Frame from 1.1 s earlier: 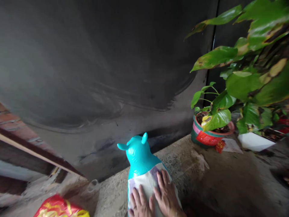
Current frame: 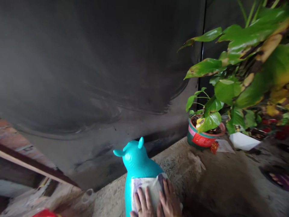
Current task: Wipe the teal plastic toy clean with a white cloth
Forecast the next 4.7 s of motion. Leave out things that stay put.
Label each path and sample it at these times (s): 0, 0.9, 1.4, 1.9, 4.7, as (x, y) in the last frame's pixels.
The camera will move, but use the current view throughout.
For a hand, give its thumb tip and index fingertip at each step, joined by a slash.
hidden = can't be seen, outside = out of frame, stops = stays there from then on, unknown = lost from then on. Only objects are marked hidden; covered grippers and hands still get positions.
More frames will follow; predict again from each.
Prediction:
white cloth with purple stripes: (151, 194) (155, 212) (148, 201) (150, 216) (135, 162)
left hand: (153, 197)/(144, 186) outside/(147, 204) (145, 208)/(138, 195) outside/(138, 213) (137, 168)/(123, 164)
right hand: (160, 191)/(160, 178) (162, 216)/(166, 198) (153, 202)/(158, 186) outside/(156, 196) (139, 157)/(146, 144)

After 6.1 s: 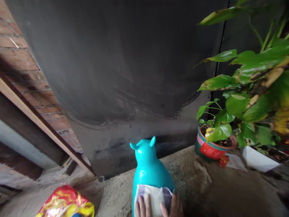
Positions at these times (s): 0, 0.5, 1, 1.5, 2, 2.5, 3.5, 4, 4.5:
white cloth with purple stripes: hidden (150, 185) (153, 199) (151, 189) (152, 208) outside outside (146, 180) (154, 204)

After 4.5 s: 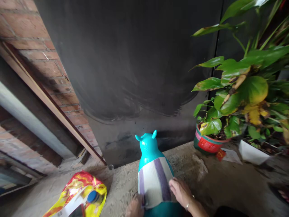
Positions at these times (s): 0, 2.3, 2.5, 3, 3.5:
white cloth with purple stripes: (155, 182) (153, 181) (151, 172) (153, 179) (152, 176)
left hand: (140, 205)/(144, 199) (152, 185)/(145, 176) (149, 173)/(143, 166) (150, 185)/(144, 177) (149, 178)/(142, 172)
right hand: (173, 186)/(169, 186) (157, 187)/(153, 177) (152, 178)/(150, 167) (155, 186)/(151, 178) (152, 186)/(149, 174)

